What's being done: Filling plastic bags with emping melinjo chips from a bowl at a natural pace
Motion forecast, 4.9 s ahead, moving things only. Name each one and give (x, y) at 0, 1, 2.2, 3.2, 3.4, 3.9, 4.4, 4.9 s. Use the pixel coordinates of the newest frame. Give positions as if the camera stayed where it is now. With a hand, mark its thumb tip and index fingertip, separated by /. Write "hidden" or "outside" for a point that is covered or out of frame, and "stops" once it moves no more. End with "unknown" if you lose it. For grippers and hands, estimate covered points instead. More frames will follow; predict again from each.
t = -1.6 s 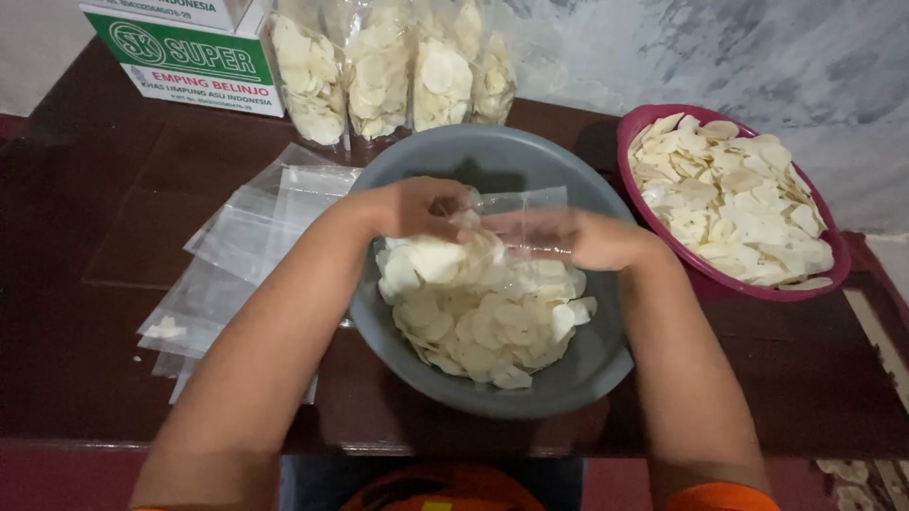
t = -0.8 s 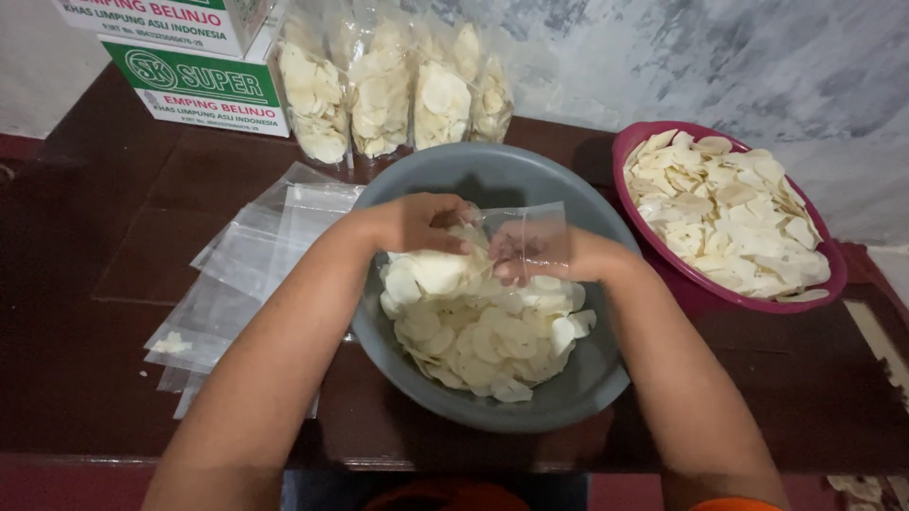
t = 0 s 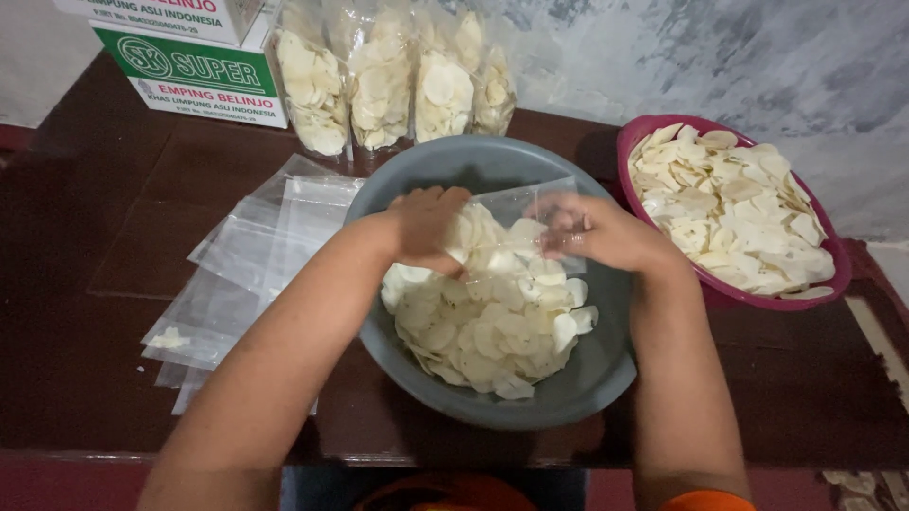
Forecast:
clear plastic bag of chips: (480, 241) (479, 249) (477, 251) (480, 253) (479, 245) (483, 203) (484, 205) (477, 218)
left hand: (465, 281)/(465, 199) (460, 283)/(470, 205) (461, 285)/(472, 207) (461, 284)/(472, 207) (467, 279)/(473, 202) (477, 234)/(459, 182) (480, 235)/(458, 180) (471, 252)/(456, 195)
right hand: (548, 247)/(530, 212) (524, 259)/(512, 257) (529, 268)/(503, 256) (523, 269)/(500, 260) (523, 256)/(503, 239) (534, 238)/(529, 233) (488, 278)/(493, 238) (542, 236)/(536, 202)

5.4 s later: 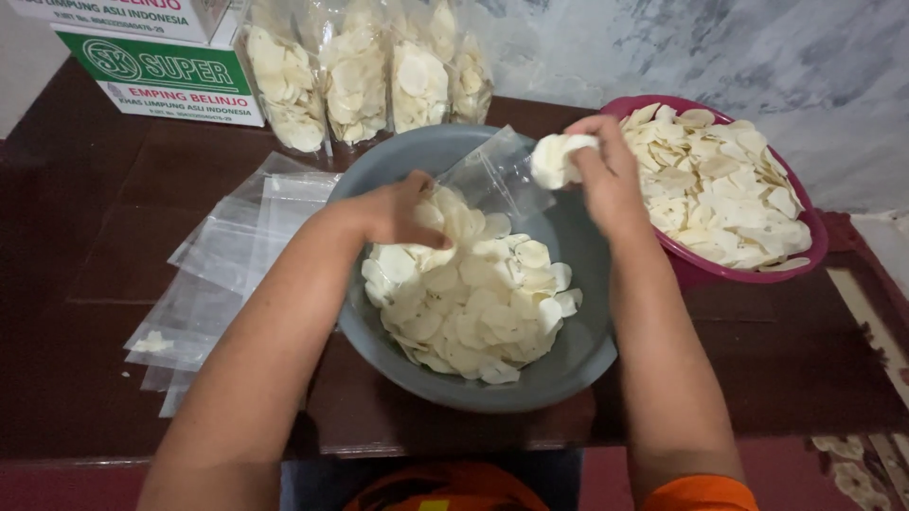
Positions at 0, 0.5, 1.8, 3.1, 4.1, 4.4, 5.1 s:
clear plastic bag of chips: (457, 210) (457, 229) (456, 242) (455, 226) (451, 210) stops
handful of emping chips: (560, 159) (488, 214) hidden hidden hidden hidden hidden
left hand: (442, 249)/(428, 189) (443, 267)/(442, 200) (461, 285)/(447, 219) (466, 255)/(443, 202) (465, 236)/(433, 197) (464, 237)/(433, 198) (461, 245)/(427, 199)
right hand: (570, 155)/(563, 130) (510, 205)/(490, 190) (482, 260)/(469, 249) (512, 212)/(503, 205) (470, 278)/(493, 255) (490, 251)/(504, 240) (552, 148)/(558, 123)

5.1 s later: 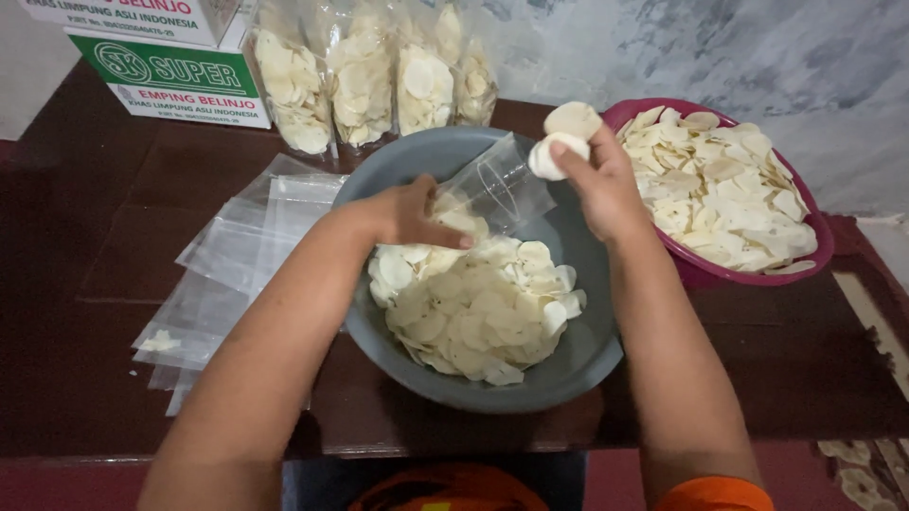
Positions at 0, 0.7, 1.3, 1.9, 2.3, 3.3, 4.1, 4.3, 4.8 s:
clear plastic bag of chips: (460, 213) (460, 240) stops
handful of emping chips: (564, 141) (485, 219) hidden hidden hidden hidden hidden hidden hidden
left hand: (467, 245)/(434, 199) (455, 267)/(439, 212) (450, 274)/(437, 206) (461, 275)/(456, 203) (460, 270)/(456, 202) (460, 275)/(455, 207) (473, 269)/(463, 214) (477, 265)/(463, 215) (472, 261)/(463, 211)
right hand: (559, 149)/(566, 124) (518, 231)/(504, 212) (515, 234)/(485, 216) (511, 240)/(479, 223) (506, 254)/(495, 236) (507, 221)/(501, 218) (489, 222)/(490, 231) (485, 224)/(488, 231) (516, 226)/(517, 218)

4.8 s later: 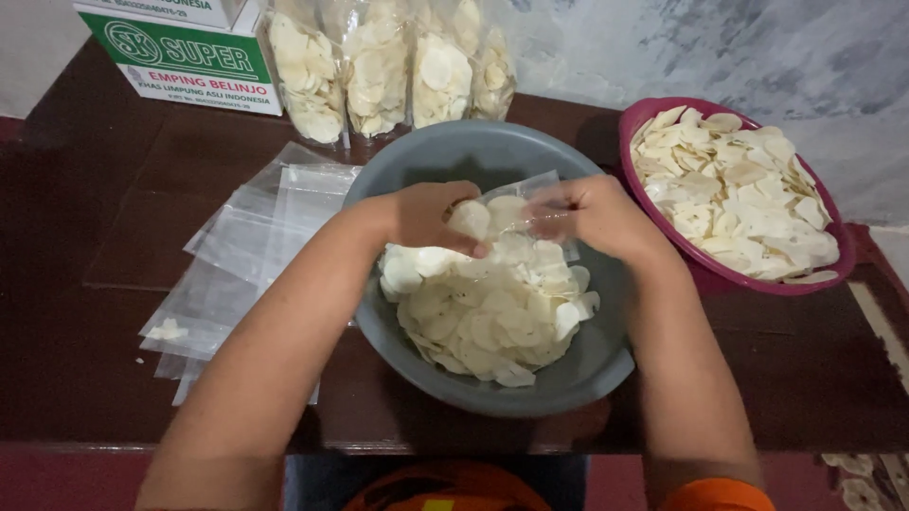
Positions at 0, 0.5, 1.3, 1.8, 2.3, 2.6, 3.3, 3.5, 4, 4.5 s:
clear plastic bag of chips: (474, 234) (473, 238) (471, 235) (470, 236) (471, 234) (471, 233) (474, 226) (471, 217) stops
left hand: (485, 258)/(476, 207) (489, 269)/(480, 207) (480, 252)/(474, 208) (483, 252)/(478, 214) (484, 251)/(477, 212) (484, 250)/(477, 214) (483, 245)/(474, 213) (483, 226)/(468, 202) stops
right hand: (531, 224)/(532, 216) (514, 228)/(503, 228) (525, 218)/(498, 206) (529, 218)/(500, 206) (522, 227)/(496, 221) (525, 236)/(511, 214) (532, 210)/(528, 201) (567, 191)/(558, 186) (521, 295)/(533, 272) (537, 214)/(533, 195)

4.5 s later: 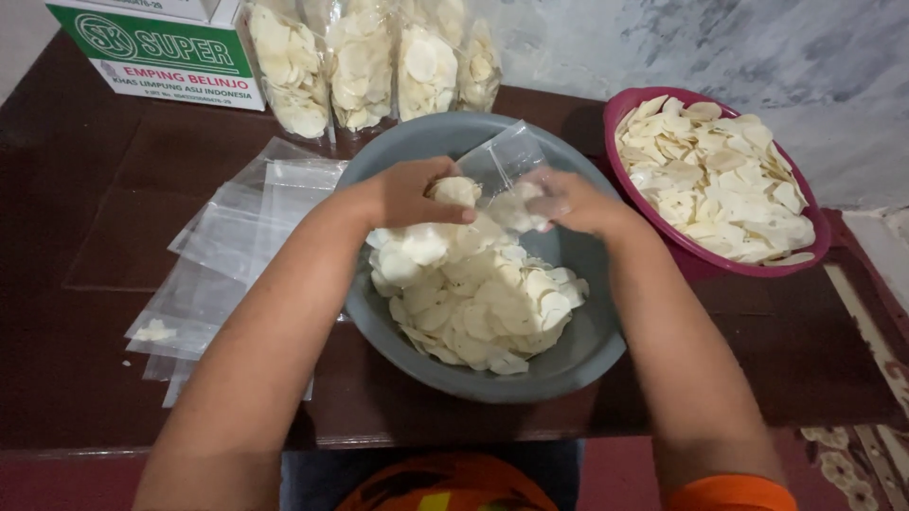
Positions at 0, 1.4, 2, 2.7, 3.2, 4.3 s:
clear plastic bag of chips: (457, 210) (466, 223) (462, 222) (462, 223) (461, 223) (461, 236)
handful of emping chips: (517, 207) (543, 208) (531, 209) (515, 208) (501, 205) hidden
left hand: (472, 219)/(455, 194) (473, 237)/(461, 203) (471, 237)/(464, 204) (472, 238)/(463, 209) (472, 239)/(462, 208) (478, 245)/(471, 210)
right hand: (527, 206)/(523, 188) (546, 210)/(521, 170) (543, 207)/(517, 163) (539, 202)/(528, 162) (531, 207)/(519, 178) (499, 231)/(491, 216)

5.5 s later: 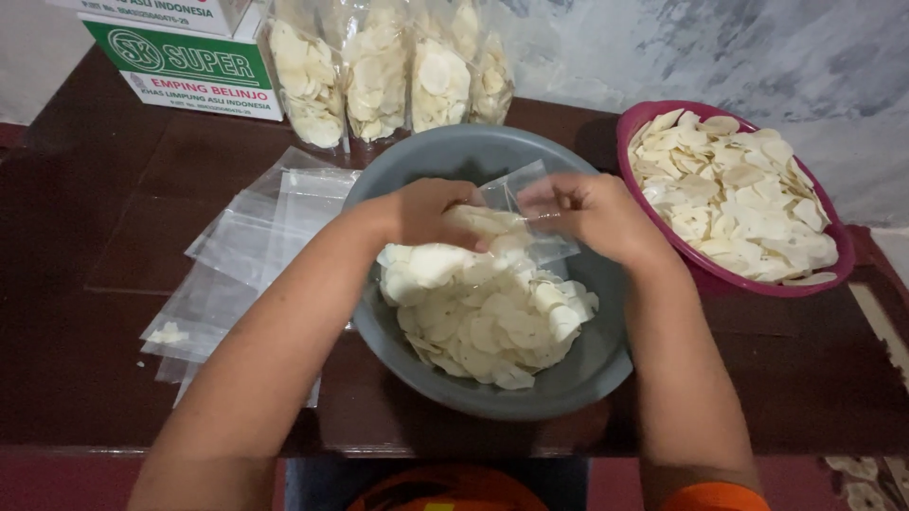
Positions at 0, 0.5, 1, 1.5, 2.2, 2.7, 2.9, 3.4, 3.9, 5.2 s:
clear plastic bag of chips: (472, 238) (471, 240) (473, 239) (469, 229) (467, 214) (462, 213) (456, 215) (466, 229) (468, 234) (474, 238)
handful of emping chips: hidden hidden hidden hidden hidden hidden (552, 192) (541, 184) (514, 204) hidden
left hand: (483, 249)/(477, 220) (487, 257)/(482, 220) (488, 250)/(479, 218) (480, 243)/(480, 209) (480, 221)/(467, 184) (481, 229)/(468, 189) (483, 229)/(470, 193) (479, 238)/(474, 201) (481, 248)/(478, 205) (488, 241)/(483, 203)
right hand: (535, 222)/(527, 203) (512, 222)/(504, 201) (517, 222)/(509, 209) (536, 193)/(525, 172) (495, 264)/(488, 231) (527, 233)/(519, 216) (560, 190)/(558, 158) (543, 194)/(540, 162) (526, 203)/(525, 196) (528, 209)/(518, 197)

